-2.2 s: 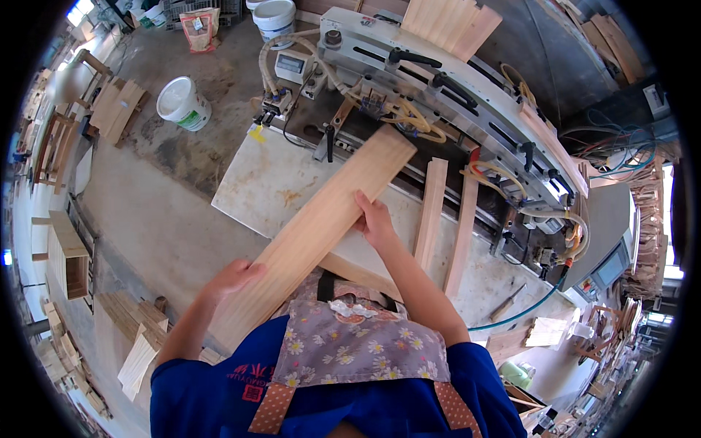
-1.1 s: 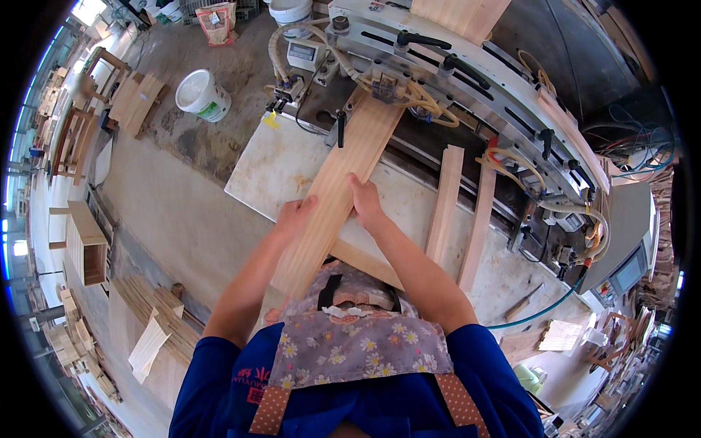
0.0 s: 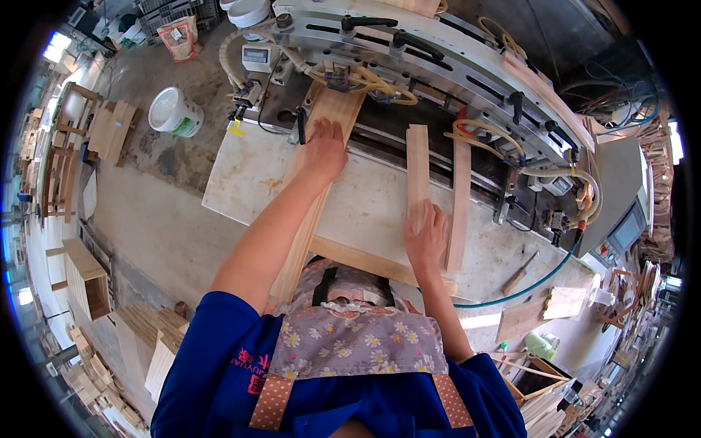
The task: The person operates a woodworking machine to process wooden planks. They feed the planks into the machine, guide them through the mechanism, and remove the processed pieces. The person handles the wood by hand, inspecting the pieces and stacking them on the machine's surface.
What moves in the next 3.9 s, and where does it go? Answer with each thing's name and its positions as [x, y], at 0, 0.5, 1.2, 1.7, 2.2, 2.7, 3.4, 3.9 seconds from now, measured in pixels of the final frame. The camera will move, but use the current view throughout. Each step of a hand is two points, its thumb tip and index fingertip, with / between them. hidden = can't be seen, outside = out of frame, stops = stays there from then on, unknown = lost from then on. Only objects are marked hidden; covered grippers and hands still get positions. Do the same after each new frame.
narrow wooden strip: [417, 184] [363, 119] [365, 125] stops
left hand: [340, 152]/[335, 123] [340, 145]/[335, 123] [335, 143]/[330, 126] [290, 181]/[280, 173] [293, 187]/[290, 202] [237, 111]/[247, 118] [261, 137]/[258, 133] [390, 234]/[401, 211]
right hand: [412, 222]/[429, 201] [352, 151]/[368, 124] [357, 150]/[374, 128] [328, 158]/[323, 164] [327, 159]/[328, 165] [329, 161]/[326, 167] [315, 163]/[311, 165] [547, 268]/[546, 263]

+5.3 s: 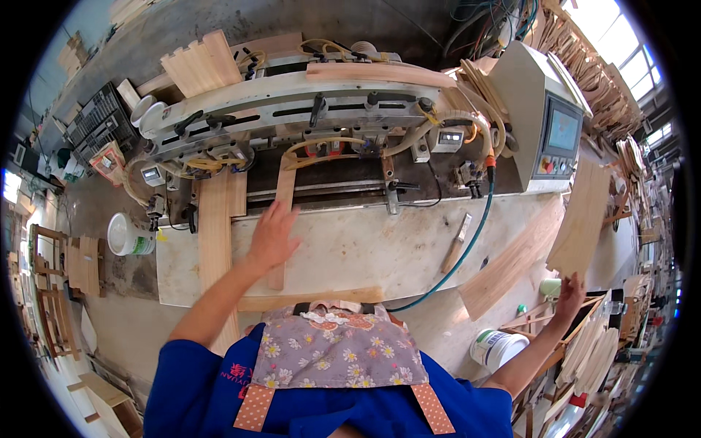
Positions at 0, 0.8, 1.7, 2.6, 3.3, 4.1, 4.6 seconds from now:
wooden board with dovetail end: [580, 221] [334, 16] [357, 32] [373, 37] stops
narrow reddish wooden strip: [381, 74] [381, 74] [381, 74] [381, 74] [371, 78] [313, 11] [332, 39]
left hand: [296, 239]/[295, 210] [327, 5]/outside [353, 19]/[350, 25] [369, 36]/[362, 44] [327, 89]/[319, 75] outside [343, 45]/[340, 43]
right hand: [576, 277]/[577, 269] outside [371, 56]/[374, 57] [384, 58]/[385, 58] [401, 16]/[381, 27] stops

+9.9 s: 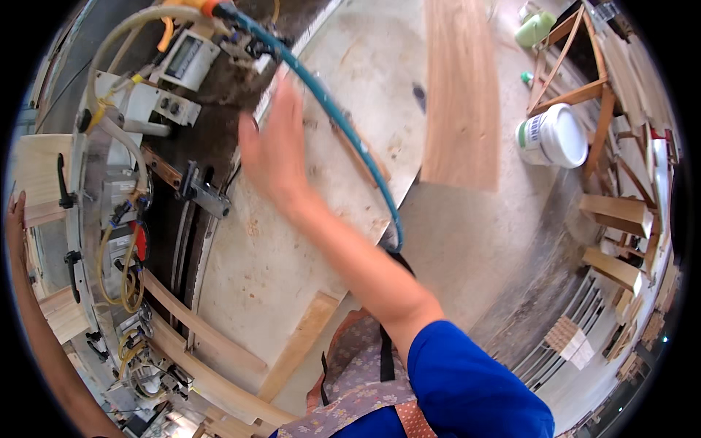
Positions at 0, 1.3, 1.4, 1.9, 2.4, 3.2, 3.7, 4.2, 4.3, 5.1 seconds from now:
long wide wooden plank: [460, 82] hidden hidden [389, 260] [363, 273] [327, 224] [317, 232] [290, 240] [289, 241] [284, 242]
right hand: [252, 121]/[275, 81] [380, 290]/[380, 234] [428, 279]/[442, 207] [606, 320]/[588, 298] [521, 325]/[507, 312] [454, 299]/[453, 289] [416, 294]/[415, 300] [404, 294]/[405, 290] [401, 295]/[404, 290] [284, 306]/[261, 255]

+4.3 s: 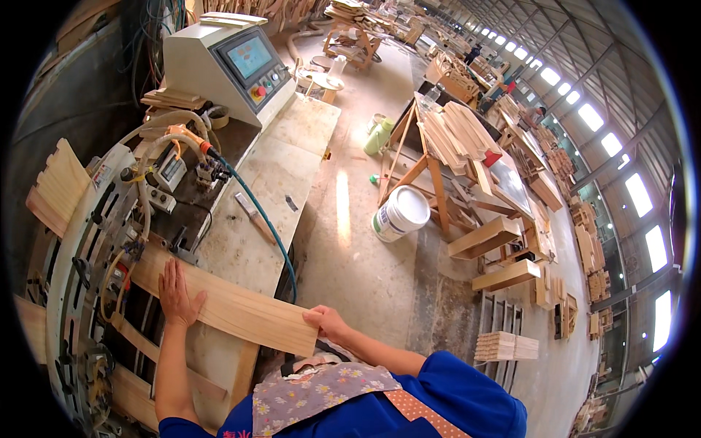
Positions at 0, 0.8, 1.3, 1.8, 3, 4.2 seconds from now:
narrow pinkish wooden strip: [156, 353] [156, 353] [152, 350] [172, 313] [159, 313] [158, 306]
left hand: [203, 293]/[177, 262] [197, 291]/[174, 263] [162, 347]/[142, 337] [161, 299]/[136, 291] [190, 322]/[148, 304] [202, 310]/[213, 313]
right hand: [304, 313]/[306, 315] [231, 332]/[217, 289] [231, 332]/[217, 289] [230, 332]/[217, 288] [237, 326]/[220, 288] [232, 170]/[231, 175]

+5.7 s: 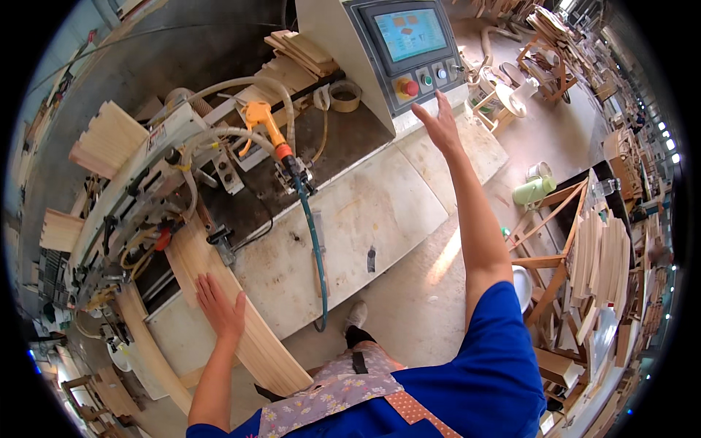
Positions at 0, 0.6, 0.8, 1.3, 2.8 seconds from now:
left hand: [241, 295]/[208, 275] [240, 299]/[208, 278] [235, 295]/[207, 274] [226, 291]/[202, 274] [224, 280]/[203, 269]
right hand: [413, 107]/[439, 92] [407, 87]/[430, 80] [405, 143]/[427, 130] [400, 187]/[419, 167] [434, 361]/[434, 362]

